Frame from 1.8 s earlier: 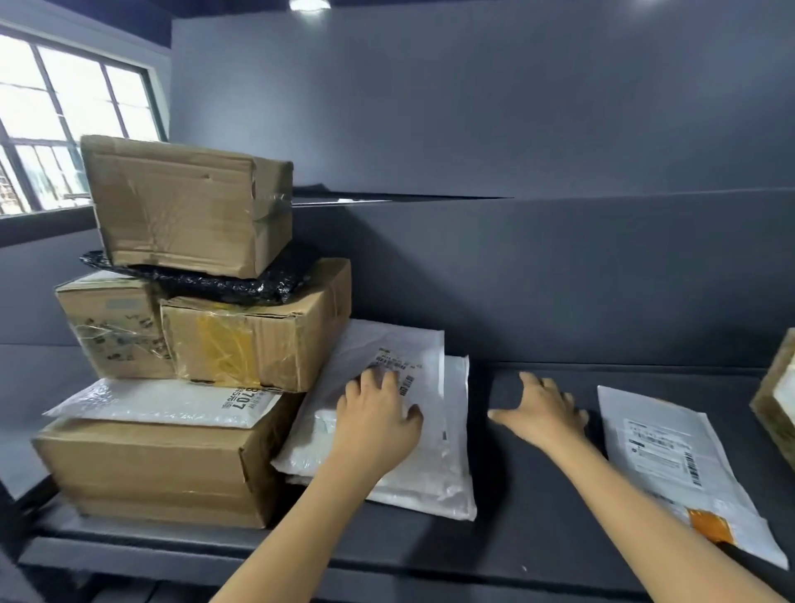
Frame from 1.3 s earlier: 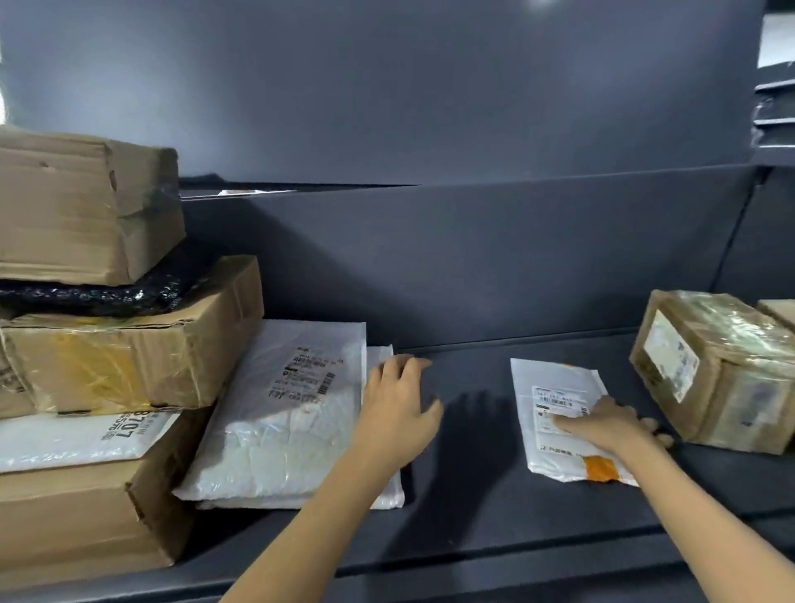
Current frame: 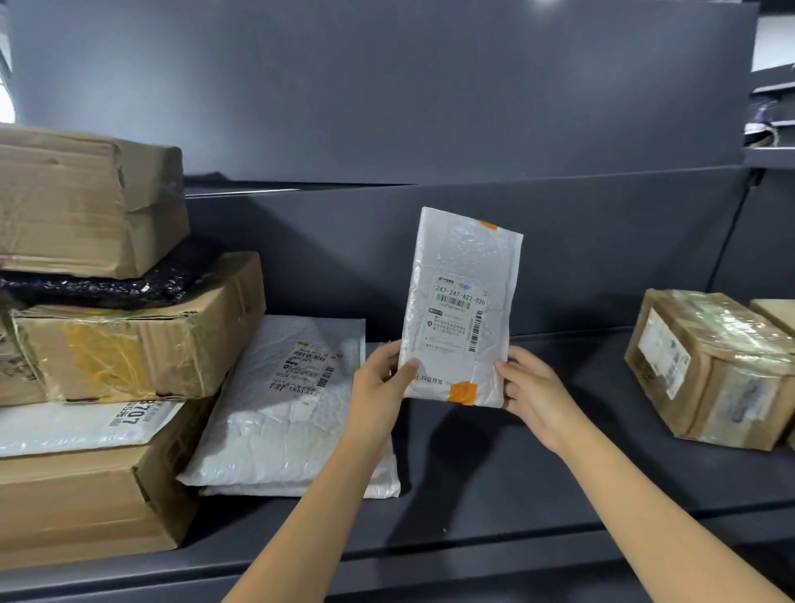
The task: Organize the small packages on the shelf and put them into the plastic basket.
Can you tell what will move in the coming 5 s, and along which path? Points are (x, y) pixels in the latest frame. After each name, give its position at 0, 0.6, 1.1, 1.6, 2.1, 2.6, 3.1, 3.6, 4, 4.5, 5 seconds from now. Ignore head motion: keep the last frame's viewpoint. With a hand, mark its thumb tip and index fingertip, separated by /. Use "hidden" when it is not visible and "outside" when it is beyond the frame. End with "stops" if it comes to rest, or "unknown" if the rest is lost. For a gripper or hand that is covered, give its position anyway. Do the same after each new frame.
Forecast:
small white padded mailer with orange tape: (460, 308) (432, 299) (392, 328) (285, 357) stops
taped cardboard box with label and two handwritten characters: (712, 367) (712, 367) (712, 367) (712, 367) (712, 367) (712, 367) (777, 344) (757, 345) (687, 347) (611, 341) (571, 291)
left hand: (415, 361)/(421, 344) (392, 362)/(403, 349) (355, 361)/(344, 334) (297, 413)/(288, 405) (342, 388)/(336, 368) (567, 395)/(564, 369) (618, 376)/(609, 348) (585, 357)/(573, 336) (550, 306)/(539, 299) (503, 324)/(498, 304) (519, 358)/(496, 370)
right hand: (495, 362)/(480, 353) (479, 337)/(469, 324) (431, 349)/(439, 322) (303, 383)/(309, 362) (356, 377)/(370, 342) (608, 386)/(657, 347) (677, 383)/outside (680, 380)/(790, 343) (678, 347)/(680, 332) (656, 324)/(630, 316) (562, 371)/(594, 334)

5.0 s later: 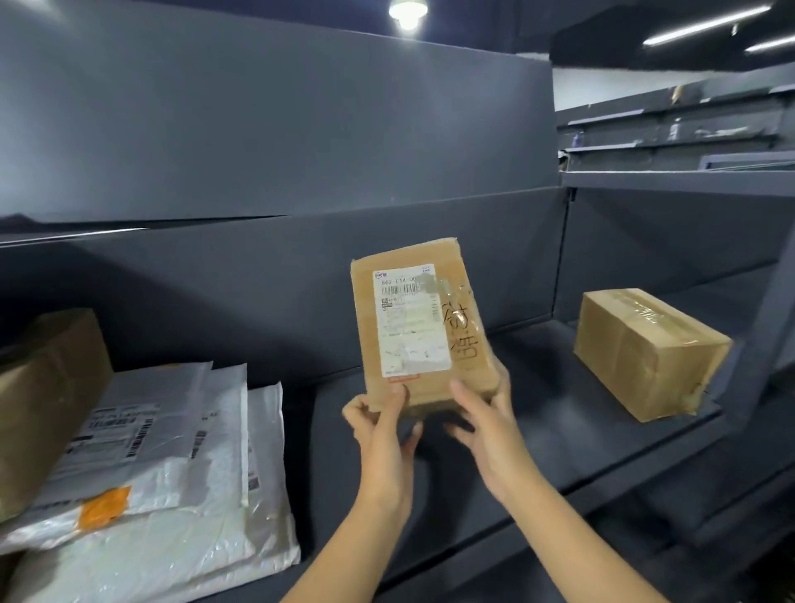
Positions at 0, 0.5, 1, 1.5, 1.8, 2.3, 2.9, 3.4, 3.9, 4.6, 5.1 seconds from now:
taped cardboard box with label and two handwritten characters: (420, 326) (454, 409) (597, 492) outside outside outside outside outside outside hidden hidden
left hand: (404, 384)/(385, 399) (393, 405)/(398, 386) (508, 467)/(525, 450) outside outside outside outside outside outside (711, 591)/outside (598, 436)/(607, 435)
right hand: (443, 390)/(468, 348) (527, 373)/(518, 356) (738, 513)/(657, 477) outside unknown

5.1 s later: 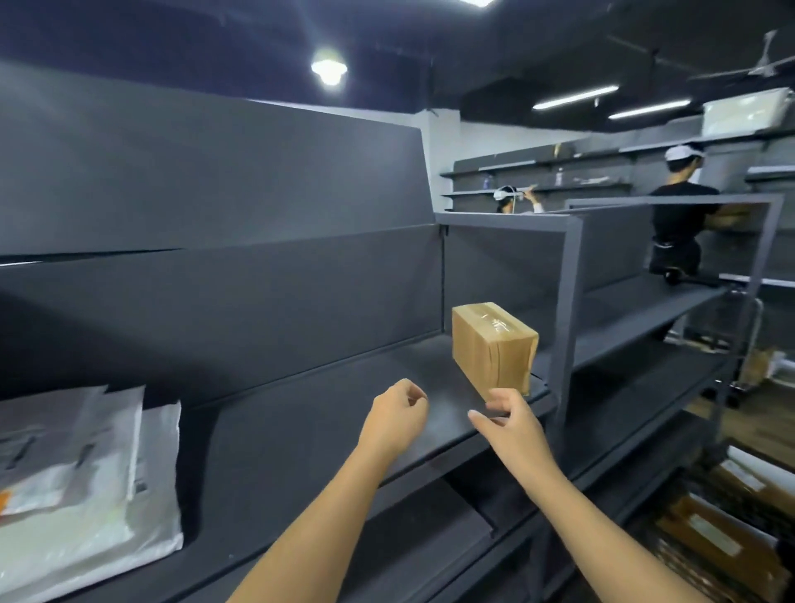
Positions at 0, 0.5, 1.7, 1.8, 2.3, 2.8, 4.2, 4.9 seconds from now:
tan cardboard box with label and four handwritten characters: (493, 349) (495, 350) (359, 351) (349, 330) (342, 343) (258, 348) (386, 533) outside
left hand: (418, 401)/(427, 401) (372, 371)/(380, 371) (298, 336)/(309, 337) (293, 336)/(300, 331) (282, 355)/(283, 329) (187, 369)/(185, 341) outside/(300, 537) outside
right hand: (468, 411)/(484, 390) (458, 359)/(514, 332) (390, 388)/(384, 362) (369, 401)/(396, 332) (361, 345)/(377, 324) (281, 358)/(296, 329) (455, 589)/(441, 539) outside

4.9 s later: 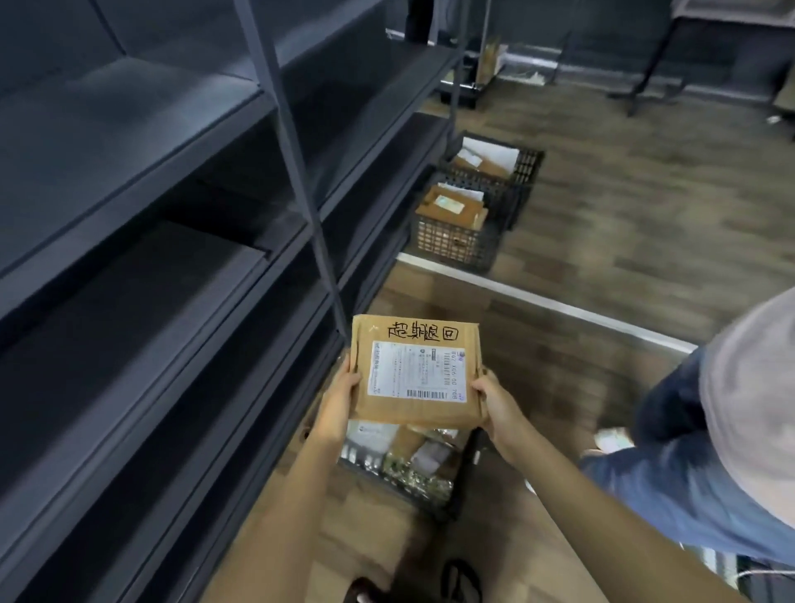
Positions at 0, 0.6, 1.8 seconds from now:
tan cardboard box with label and four handwritten characters: (416, 370) (416, 434) (426, 461)
left hand: (358, 373)/(372, 358) (373, 426)/(373, 411) (394, 456)/(395, 434)
right hand: (469, 382)/(460, 368) (449, 449)/(446, 435) (449, 469)/(451, 466)

